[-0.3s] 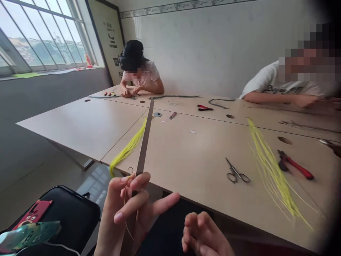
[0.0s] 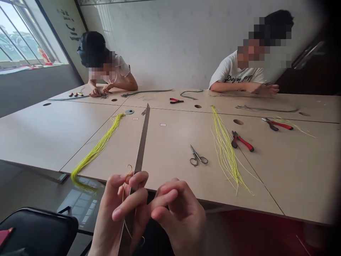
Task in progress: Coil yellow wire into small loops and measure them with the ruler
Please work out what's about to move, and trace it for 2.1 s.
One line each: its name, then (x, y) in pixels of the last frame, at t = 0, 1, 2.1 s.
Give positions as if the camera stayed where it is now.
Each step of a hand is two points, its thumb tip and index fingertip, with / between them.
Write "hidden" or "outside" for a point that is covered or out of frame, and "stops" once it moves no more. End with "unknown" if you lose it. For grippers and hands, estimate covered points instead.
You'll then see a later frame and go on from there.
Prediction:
steel ruler: (138, 168) outside (284, 31)
yellow wire with hook: (124, 191) hidden (181, 73)
left hand: (127, 171)/(128, 183) (189, 75)/(183, 89) (184, 64)/(179, 88)
right hand: (150, 217)/(160, 193) outside/(259, 41) (266, 35)/(247, 48)

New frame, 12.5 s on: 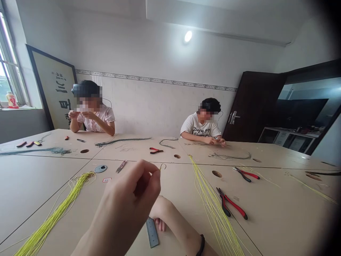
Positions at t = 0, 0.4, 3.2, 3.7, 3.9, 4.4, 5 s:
yellow wire with hook: (160, 171) (161, 169) (190, 157) hidden hidden hidden hidden

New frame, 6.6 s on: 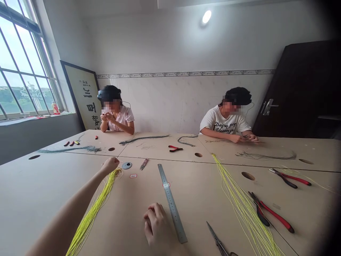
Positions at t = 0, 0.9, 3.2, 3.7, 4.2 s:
yellow wire with hook: (117, 167) (111, 131) (216, 199) (215, 213) (228, 240)
left hand: (121, 162)/(119, 161) (114, 123)/(114, 123) (207, 196)/(209, 202) (202, 216)/(209, 222) (200, 225)/(222, 254)

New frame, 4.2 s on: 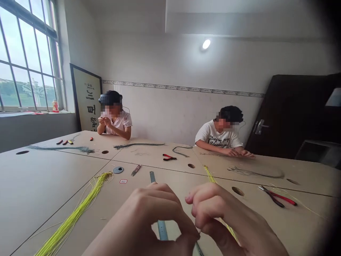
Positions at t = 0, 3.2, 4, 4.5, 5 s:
yellow wire with hook: (200, 233) hidden (183, 189) (191, 183) (196, 193)

